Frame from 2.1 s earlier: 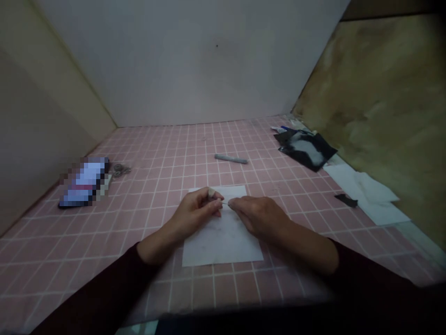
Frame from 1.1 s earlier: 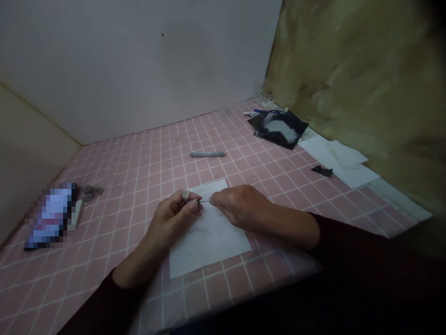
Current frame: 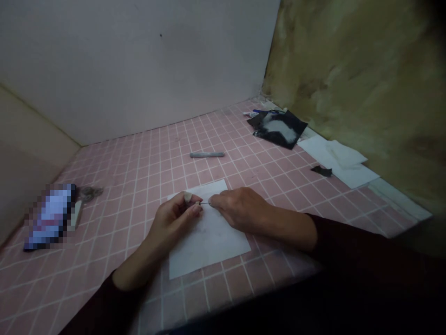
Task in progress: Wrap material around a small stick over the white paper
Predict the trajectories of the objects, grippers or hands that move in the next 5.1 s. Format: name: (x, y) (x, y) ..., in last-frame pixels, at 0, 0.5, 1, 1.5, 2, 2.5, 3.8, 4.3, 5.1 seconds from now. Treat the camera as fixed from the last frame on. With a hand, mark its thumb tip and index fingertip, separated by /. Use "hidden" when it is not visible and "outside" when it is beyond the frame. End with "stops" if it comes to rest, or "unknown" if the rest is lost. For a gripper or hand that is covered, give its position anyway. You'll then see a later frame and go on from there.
right hand: (221, 207)/(217, 212) (217, 207)/(211, 210) (216, 209)/(211, 211) (212, 211)/(211, 215) (212, 212)/(216, 220) (211, 211)/(212, 218) (215, 209)/(215, 215) stops

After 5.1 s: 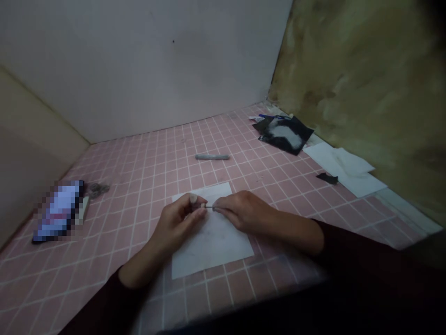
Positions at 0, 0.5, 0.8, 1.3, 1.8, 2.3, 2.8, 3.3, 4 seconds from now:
small thin stick: (210, 207) (209, 209) (211, 216) (209, 206) (211, 214) (209, 214) (210, 217) (209, 215) (208, 212)
left hand: (205, 210)/(205, 206) (204, 210)/(205, 206) (208, 216)/(208, 212) (207, 212)/(207, 204) (204, 216)/(204, 212) (203, 215)/(202, 211) (206, 218)/(205, 215) (205, 216)/(203, 212) (203, 214)/(203, 206)
right hand: (220, 211)/(219, 217) (218, 211)/(217, 217) (216, 218)/(221, 229) (222, 208)/(216, 210) (213, 218)/(219, 231) (213, 217)/(217, 229) (216, 218)/(220, 229) (215, 216)/(219, 227) (213, 215)/(214, 224)

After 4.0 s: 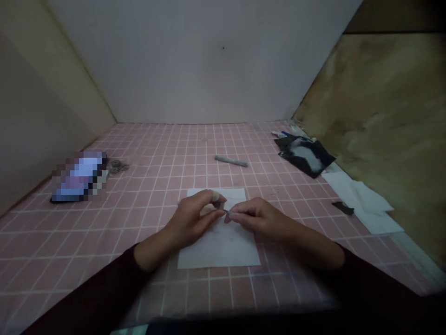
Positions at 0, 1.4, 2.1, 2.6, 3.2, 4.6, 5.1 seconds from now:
left hand: (222, 213)/(223, 205) (221, 202)/(220, 196) (222, 210)/(223, 201) (221, 214)/(223, 204) (225, 213)/(223, 209) (223, 214)/(223, 207) (222, 213)/(222, 204)

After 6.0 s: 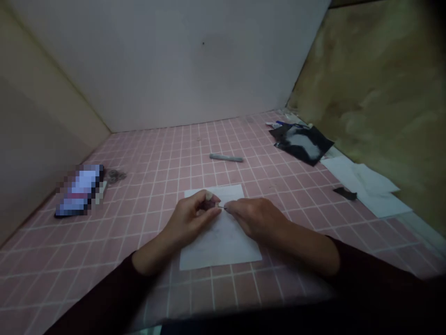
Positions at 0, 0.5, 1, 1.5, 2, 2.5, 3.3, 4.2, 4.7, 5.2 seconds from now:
left hand: (220, 209)/(219, 205) (219, 210)/(217, 210) (215, 201)/(215, 201) (216, 206)/(216, 196) (217, 206)/(216, 201) (224, 217)/(222, 210) (220, 211)/(219, 206) stops
right hand: (235, 213)/(229, 216) (231, 214)/(230, 221) (230, 209)/(225, 212) (230, 209)/(225, 215) (233, 209)/(229, 212) (230, 217)/(230, 228) (232, 211)/(226, 213) (232, 208)/(224, 207) (230, 210)/(227, 215) (230, 212)/(226, 219)

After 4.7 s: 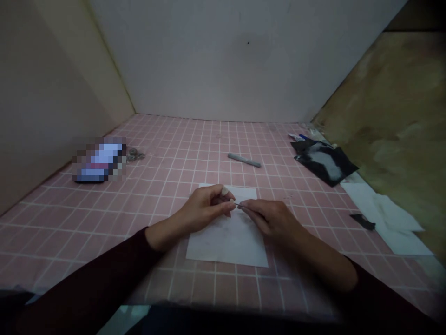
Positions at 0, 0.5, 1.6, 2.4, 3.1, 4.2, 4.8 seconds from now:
small thin stick: (237, 205) (236, 208) (234, 205) (229, 200) (238, 207) (235, 209) (234, 210)
left hand: (237, 206)/(234, 204) (236, 208)/(234, 202) (233, 206)/(232, 201) (228, 195)/(225, 191) (231, 208)/(230, 201) (231, 210)/(231, 207) (231, 210)/(232, 207)

